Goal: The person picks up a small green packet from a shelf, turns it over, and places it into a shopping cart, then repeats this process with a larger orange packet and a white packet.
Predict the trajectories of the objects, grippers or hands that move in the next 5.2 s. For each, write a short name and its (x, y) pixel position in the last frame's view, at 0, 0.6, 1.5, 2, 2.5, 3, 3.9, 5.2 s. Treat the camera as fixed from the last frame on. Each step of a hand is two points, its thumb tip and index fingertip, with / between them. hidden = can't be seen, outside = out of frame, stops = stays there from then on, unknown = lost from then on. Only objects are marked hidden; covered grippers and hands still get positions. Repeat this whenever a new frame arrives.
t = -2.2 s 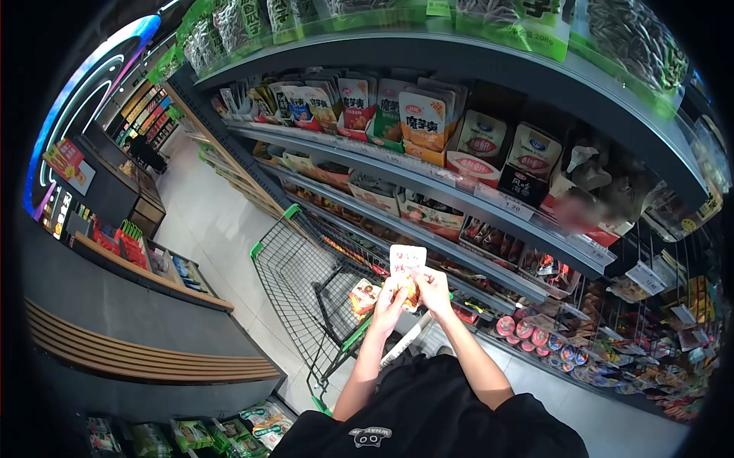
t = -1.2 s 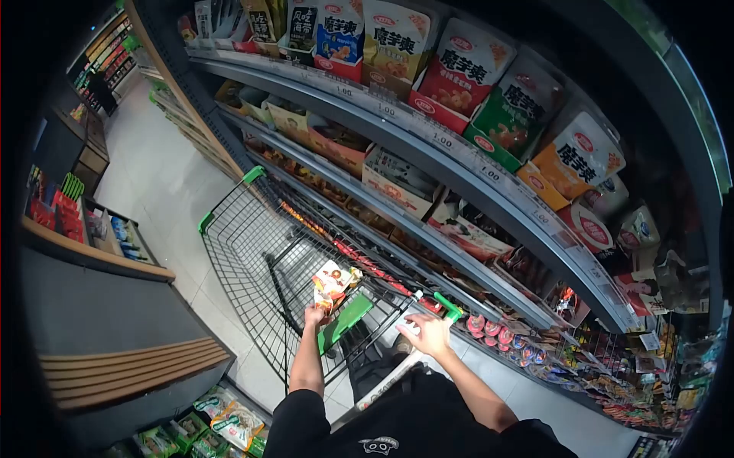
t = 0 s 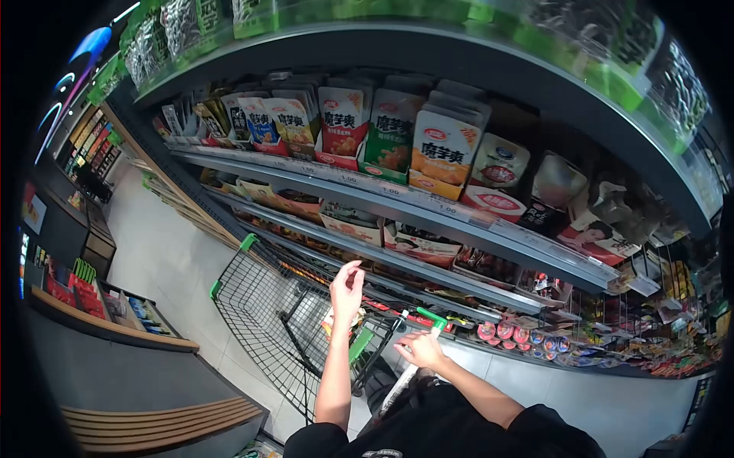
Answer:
white and orange snack packet: hidden hidden hidden (394, 277) (425, 313) (429, 315) (426, 317) (432, 320)
left hand: (361, 272)/(359, 263) (409, 238)/(392, 232) (407, 235)/(399, 233) (381, 305)/(383, 309) (410, 342)/(413, 343) (426, 342)/(421, 332) (422, 344)/(422, 334) (410, 339)/(431, 334)
right hand: (397, 349)/(403, 346) (413, 362)/(418, 360) (418, 361)/(420, 358) (422, 338)/(417, 335) (429, 326)/(420, 320) (435, 330)/(426, 325) (434, 330)/(423, 329) (444, 320)/(437, 319)

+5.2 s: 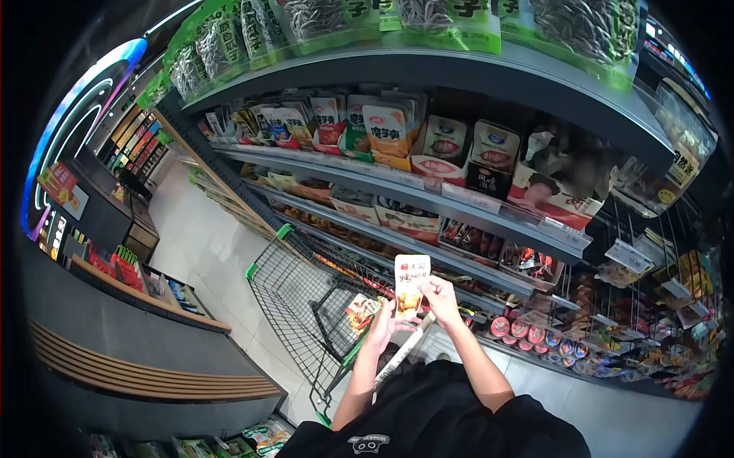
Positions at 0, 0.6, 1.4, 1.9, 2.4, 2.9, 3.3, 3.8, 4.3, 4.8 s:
white and orange snack packet: (411, 285) (369, 306) (368, 318) (367, 317) (380, 321) stops
white and orange snack packet: hidden hidden hidden hidden hidden hidden hidden hidden (479, 252) (492, 279)
left hand: (387, 298)/(410, 298) (373, 317)/(377, 317) (361, 322)/(360, 324) (357, 327)/(352, 332) (370, 307)/(367, 303) (484, 257)/(478, 252) (498, 246)/(490, 244) (490, 234)/(484, 234) (469, 249)/(470, 254) (475, 298)/(478, 302)
right hand: (419, 285)/(414, 283) (400, 314)/(399, 301) (389, 324)/(391, 321) (388, 335)/(400, 338) (407, 357)/(419, 352) (429, 370)/(443, 364) (439, 374)/(455, 366) (443, 374)/(459, 368) (447, 363)/(454, 361) (501, 288)/(491, 283)

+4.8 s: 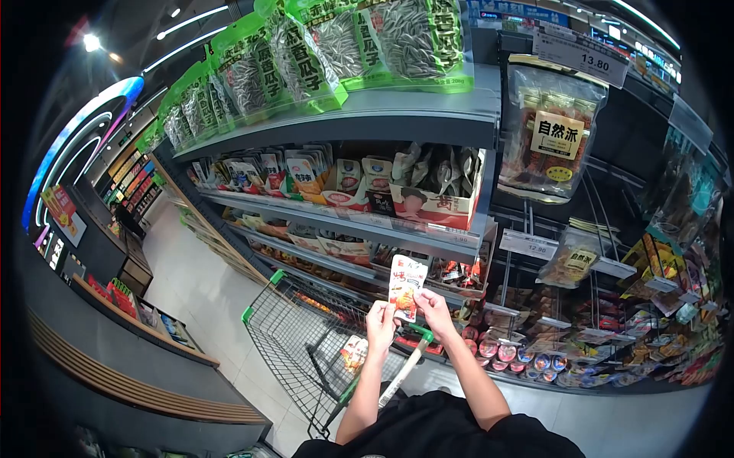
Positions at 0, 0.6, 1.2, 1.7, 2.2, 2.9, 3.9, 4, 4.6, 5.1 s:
left hand: (391, 304)/(395, 308) (390, 312)/(394, 316) (394, 316)/(397, 319) (398, 315)/(401, 317) (399, 312)/(401, 316) (421, 323)/(403, 292) (405, 311)/(414, 312) stops

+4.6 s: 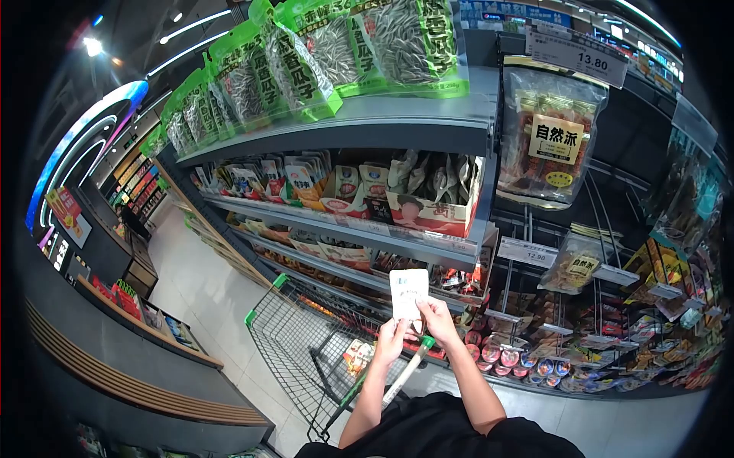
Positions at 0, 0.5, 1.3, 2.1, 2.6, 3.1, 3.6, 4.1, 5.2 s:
white and orange snack packet: (409, 299) (410, 298) (411, 296) (393, 308) (375, 323) (348, 384) (351, 353) (356, 354) (357, 354)
left hand: (404, 319)/(412, 318) (404, 318)/(412, 316) (400, 315)/(413, 316) (370, 319)/(395, 312) (366, 341)/(373, 326) (352, 379)/(347, 379) (356, 367)/(341, 362) (355, 372)/(351, 364) (350, 363)/(351, 367)
right hand: (418, 300)/(409, 305) (419, 299)/(409, 303) (421, 297)/(411, 303) (403, 306)/(393, 311) (376, 324)/(370, 322) (384, 358)/(385, 353) (382, 353)/(388, 351) stops

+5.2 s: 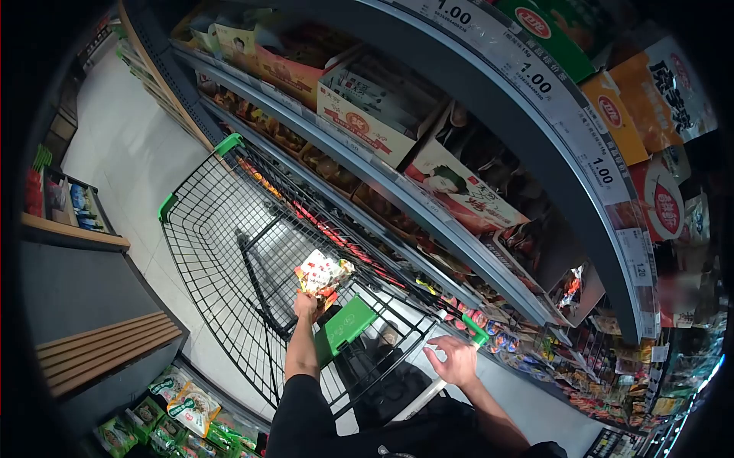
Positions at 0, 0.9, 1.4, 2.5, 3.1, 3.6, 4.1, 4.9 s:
white and orange snack packet: (319, 276) (341, 308) stops
white and orange snack packet: hidden hidden hidden (521, 333) (542, 334) (574, 339) (543, 341) (544, 352)
left hand: (312, 294)/(312, 298) (368, 305)/(367, 297) (544, 269)/(534, 261) (504, 355)/(502, 356) (527, 361)/(522, 361) (549, 384)/(573, 362) (528, 365)/(534, 345) (527, 374)/(525, 345)
right hand: (428, 350)/(433, 346) (440, 367)/(440, 359) (444, 371)/(447, 364) (540, 339)/(521, 334) (537, 339)/(522, 339) (565, 340)/(551, 336) (554, 364)/(548, 335) (546, 374)/(550, 353)

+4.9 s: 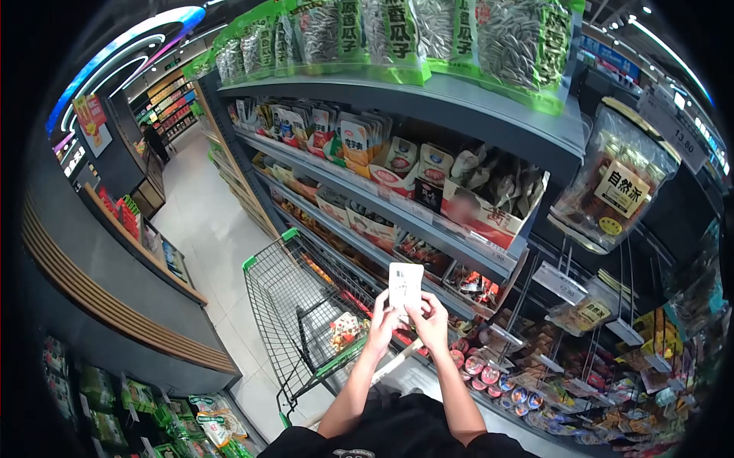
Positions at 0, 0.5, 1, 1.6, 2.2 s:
white and orange snack packet: (405, 292) (398, 292) (386, 291) (336, 321) (348, 338)
left hand: (397, 309)/(393, 290) (392, 310)/(384, 292) (386, 325)/(377, 293) (335, 328)/(334, 324) (342, 341)/(337, 334)
right hand: (408, 307)/(413, 295) (411, 302)/(405, 298) (391, 307)/(397, 297) (353, 335)/(356, 321) (365, 347)/(368, 333)

